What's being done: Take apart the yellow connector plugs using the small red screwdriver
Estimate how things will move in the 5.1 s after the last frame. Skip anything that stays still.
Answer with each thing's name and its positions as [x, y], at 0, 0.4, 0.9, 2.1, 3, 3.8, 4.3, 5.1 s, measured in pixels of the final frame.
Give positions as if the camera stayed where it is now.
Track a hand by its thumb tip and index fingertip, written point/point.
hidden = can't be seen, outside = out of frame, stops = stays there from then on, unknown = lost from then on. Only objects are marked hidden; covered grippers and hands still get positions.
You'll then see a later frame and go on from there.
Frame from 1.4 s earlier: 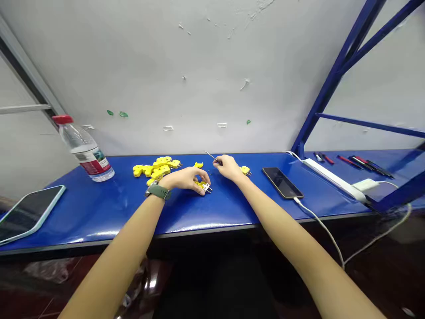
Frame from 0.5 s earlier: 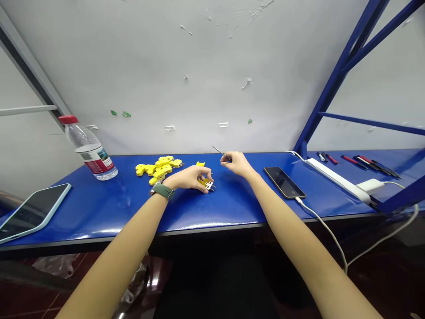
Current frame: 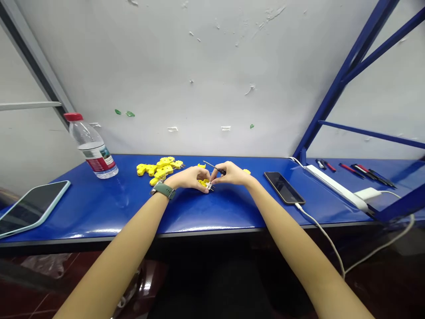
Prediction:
small red screwdriver: [218, 169] [216, 174] [217, 172] [227, 160] [206, 178] [226, 158] [237, 154] [226, 157]
opened yellow connector plug: [206, 184] [204, 184] [205, 185] [193, 154] [195, 163] [213, 178] [213, 190] [213, 190]
left hand: [209, 193]/[210, 185] [211, 194]/[209, 188] [210, 193]/[209, 186] [203, 158]/[195, 152] [202, 169]/[198, 161] [218, 185]/[217, 176] [196, 175]/[197, 175] [199, 172]/[198, 173]
right hand: [212, 184]/[212, 182] [210, 189]/[210, 187] [211, 186]/[212, 184] [222, 167]/[220, 167] [207, 178]/[205, 182] [216, 163]/[215, 163] [231, 160]/[230, 161] [216, 167]/[216, 166]

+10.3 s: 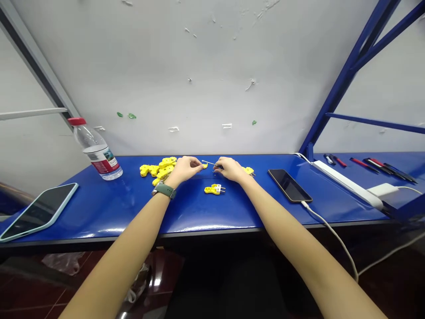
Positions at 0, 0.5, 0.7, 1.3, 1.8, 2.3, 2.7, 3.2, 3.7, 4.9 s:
small red screwdriver: [217, 166] [224, 155] [220, 159] [222, 157] [222, 158] [224, 158] [222, 161] [225, 158] [222, 164] [219, 171]
left hand: [206, 168]/[203, 169] [210, 168]/[204, 169] [214, 168]/[206, 169] [214, 167]/[208, 168] [215, 167]/[209, 168] [216, 165]/[210, 166] [212, 167]/[209, 168] [212, 168]/[209, 169] [214, 188]/[207, 184] [210, 187]/[206, 185]
right hand: [217, 170]/[215, 171] [215, 161]/[215, 164] [212, 165]/[213, 166] [212, 163]/[214, 165] [214, 163]/[214, 165] [213, 163]/[215, 166] [213, 164]/[212, 167] [215, 166]/[213, 165] [218, 173]/[214, 174] [218, 179]/[213, 181]

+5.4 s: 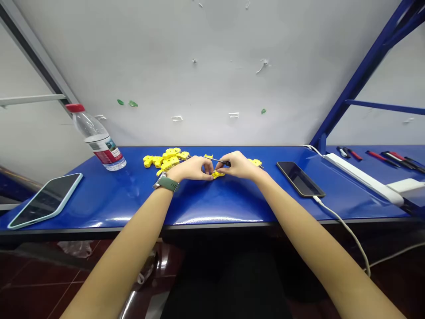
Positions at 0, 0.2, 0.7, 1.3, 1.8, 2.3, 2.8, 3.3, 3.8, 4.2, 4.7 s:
small red screwdriver: [223, 162] [223, 163] [223, 164] [224, 162] [224, 163] [223, 162] [233, 142] [252, 140] [244, 128] [229, 136] [247, 133]
right hand: [221, 170]/[216, 172] [222, 170]/[217, 172] [221, 171]/[217, 173] [224, 168]/[217, 171] [224, 170]/[220, 172] [223, 171]/[221, 172] [232, 152]/[232, 139] [254, 140]/[248, 131] [241, 127]/[240, 129] [226, 146]/[229, 133] [252, 120]/[244, 134]

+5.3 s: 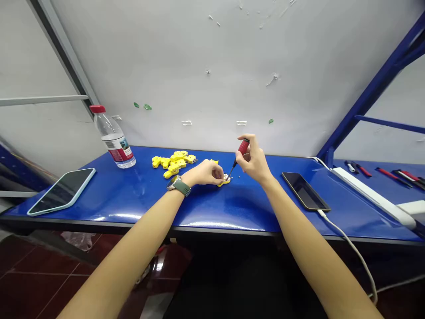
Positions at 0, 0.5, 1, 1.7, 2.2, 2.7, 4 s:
right hand: [235, 155]/[238, 142] [231, 156]/[233, 142] [231, 156]/[232, 141] [234, 150]/[231, 140] [235, 148]/[231, 135] [231, 152]/[230, 139] [241, 146]/[235, 135]

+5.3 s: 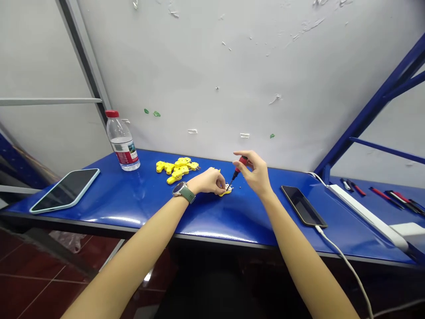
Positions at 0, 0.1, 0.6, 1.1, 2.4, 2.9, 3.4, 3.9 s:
right hand: [233, 162]/[234, 156] [239, 160]/[233, 153] [235, 160]/[233, 150] [233, 162]/[238, 154] [226, 169]/[231, 155] [237, 161]/[233, 148] [236, 163]/[231, 147] [232, 168]/[228, 150]

